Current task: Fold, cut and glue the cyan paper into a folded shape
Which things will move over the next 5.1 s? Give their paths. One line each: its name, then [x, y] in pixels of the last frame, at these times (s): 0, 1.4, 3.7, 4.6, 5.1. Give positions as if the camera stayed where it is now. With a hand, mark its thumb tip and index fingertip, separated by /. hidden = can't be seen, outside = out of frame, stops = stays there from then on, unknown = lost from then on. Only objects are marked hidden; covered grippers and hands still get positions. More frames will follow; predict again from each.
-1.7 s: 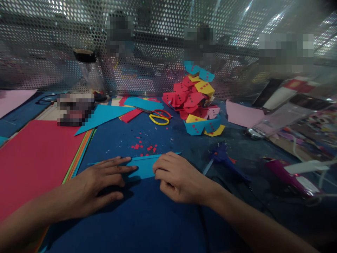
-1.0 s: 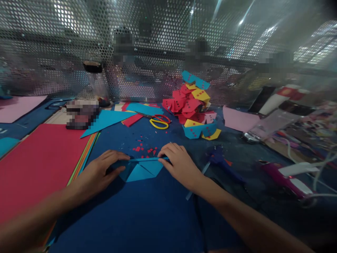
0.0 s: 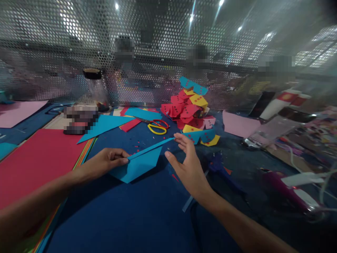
folded cyan paper with rolled edge: [140, 163] [140, 170] [140, 167] [137, 163] [128, 146]
yellow and red handled scissors: [154, 125] [154, 125] [155, 125] [177, 108] [175, 162]
left hand: [131, 159]/[128, 164] [133, 167]/[130, 164] [128, 167]/[135, 167] [128, 162]/[133, 163] [121, 148]/[125, 147]
right hand: [168, 151]/[176, 135] [149, 169]/[153, 165] [159, 126]/[160, 125] [164, 114]/[172, 119] [160, 170]/[174, 177]

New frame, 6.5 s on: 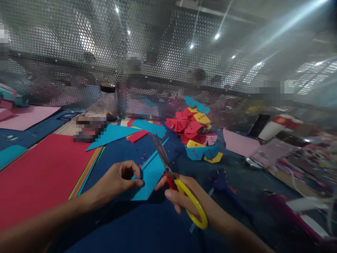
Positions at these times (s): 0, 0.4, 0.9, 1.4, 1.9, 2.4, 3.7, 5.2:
folded cyan paper with rolled edge: [147, 179] [147, 178] [147, 178] [145, 179] [135, 158] [134, 157] [140, 164] [139, 165]
yellow and red handled scissors: [177, 183] [174, 185] [172, 188] [170, 191] [181, 188] [178, 192] [176, 196] [176, 197]
left hand: [145, 183]/[138, 179] [144, 182]/[138, 178] [149, 182]/[143, 181] [148, 182]/[135, 185] [137, 163]/[131, 164] [136, 161]/[132, 162] [141, 168]/[138, 170] [140, 168]/[136, 171]
right hand: [163, 193]/[158, 191] [160, 192]/[156, 184] [157, 195]/[155, 184] [155, 200]/[153, 187] [167, 192]/[179, 198] [167, 201]/[181, 203] [167, 205]/[179, 207] [166, 206]/[181, 207]

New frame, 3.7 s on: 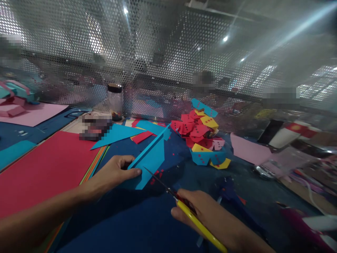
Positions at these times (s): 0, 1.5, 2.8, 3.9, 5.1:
folded cyan paper with rolled edge: [144, 167] [143, 167] [143, 167] [138, 160] [147, 187]
yellow and red handled scissors: [180, 203] [180, 203] [181, 203] [180, 201] [163, 135]
left hand: [146, 171]/[142, 172] [144, 171]/[140, 173] [145, 172]/[140, 173] [141, 163]/[135, 164] [148, 194]/[140, 189]
right hand: [170, 212]/[184, 214] [170, 213]/[185, 215] [171, 209]/[187, 215] [172, 207]/[186, 214] [164, 136]/[166, 134]

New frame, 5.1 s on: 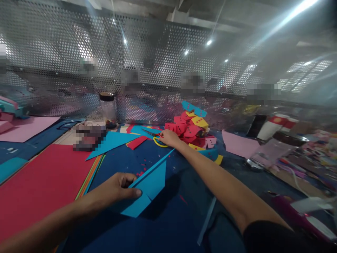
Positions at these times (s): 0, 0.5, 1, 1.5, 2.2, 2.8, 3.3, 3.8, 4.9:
folded cyan paper with rolled edge: [144, 192] [143, 189] [145, 201] [144, 201] [146, 201] stops
left hand: [145, 199]/[138, 194] [143, 195]/[138, 192] [145, 205]/[141, 203] [133, 206]/[145, 202] [137, 220]/[145, 208] [138, 219]/[146, 206] stops
right hand: [158, 139]/[161, 137] [167, 181]/[166, 173] [156, 207]/[152, 208] [150, 211]/[152, 210] [153, 204]/[154, 210] [152, 203]/[154, 207] [154, 202]/[156, 207] stops

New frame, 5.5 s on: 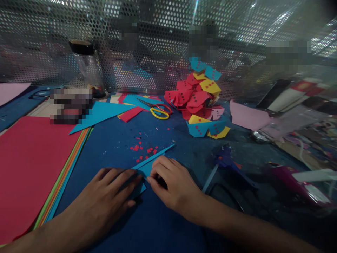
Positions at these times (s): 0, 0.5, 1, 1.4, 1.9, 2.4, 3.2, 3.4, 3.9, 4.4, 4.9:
right hand: [149, 177]/[152, 181] [151, 178]/[153, 181] [151, 178]/[153, 181] [150, 178]/[147, 179] [150, 183]/[148, 184] [156, 188]/[153, 188] [156, 187]/[150, 186] [154, 187]/[145, 183] [153, 184]/[142, 179] [158, 187]/[153, 188] [155, 186]/[145, 183]

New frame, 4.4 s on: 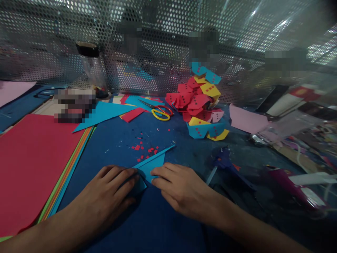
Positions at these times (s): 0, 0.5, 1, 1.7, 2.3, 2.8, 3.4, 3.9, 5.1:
folded cyan paper with rolled edge: [143, 173] [143, 172] [143, 173] [143, 172] [143, 173] [144, 173] [142, 169] [140, 171] [138, 168]
left hand: [133, 191]/[140, 181] [133, 191]/[140, 181] [133, 191]/[140, 181] [134, 192]/[140, 181] [134, 191]/[141, 181] [134, 193]/[140, 181] [132, 189]/[141, 187] [128, 186]/[137, 186] [127, 181]/[134, 182]
right hand: [158, 186]/[153, 187] [156, 185]/[146, 181] [157, 185]/[150, 185] [158, 185]/[150, 185] [159, 185]/[150, 186] [159, 168]/[149, 160] [159, 162]/[152, 154] [159, 162]/[157, 163] [161, 171]/[157, 168]

